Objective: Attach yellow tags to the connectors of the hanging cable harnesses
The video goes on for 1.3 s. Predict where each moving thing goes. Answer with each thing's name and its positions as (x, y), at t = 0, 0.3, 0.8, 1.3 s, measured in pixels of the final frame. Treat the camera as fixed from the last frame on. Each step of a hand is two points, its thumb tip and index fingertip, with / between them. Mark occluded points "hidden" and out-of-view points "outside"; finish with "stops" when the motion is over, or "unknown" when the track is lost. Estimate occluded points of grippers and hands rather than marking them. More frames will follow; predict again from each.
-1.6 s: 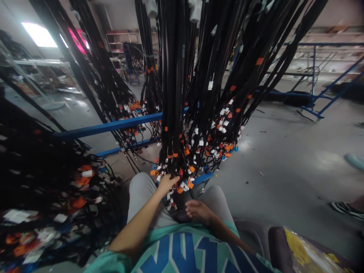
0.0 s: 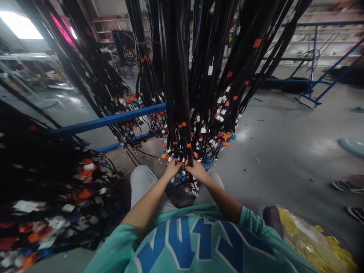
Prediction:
left hand: (180, 165)/(181, 164) (175, 162)/(172, 160) (174, 168)/(171, 168) (178, 186)/(175, 173)
right hand: (188, 168)/(185, 166) (200, 169)/(195, 166) (194, 162)/(198, 157) (194, 169)/(193, 166)

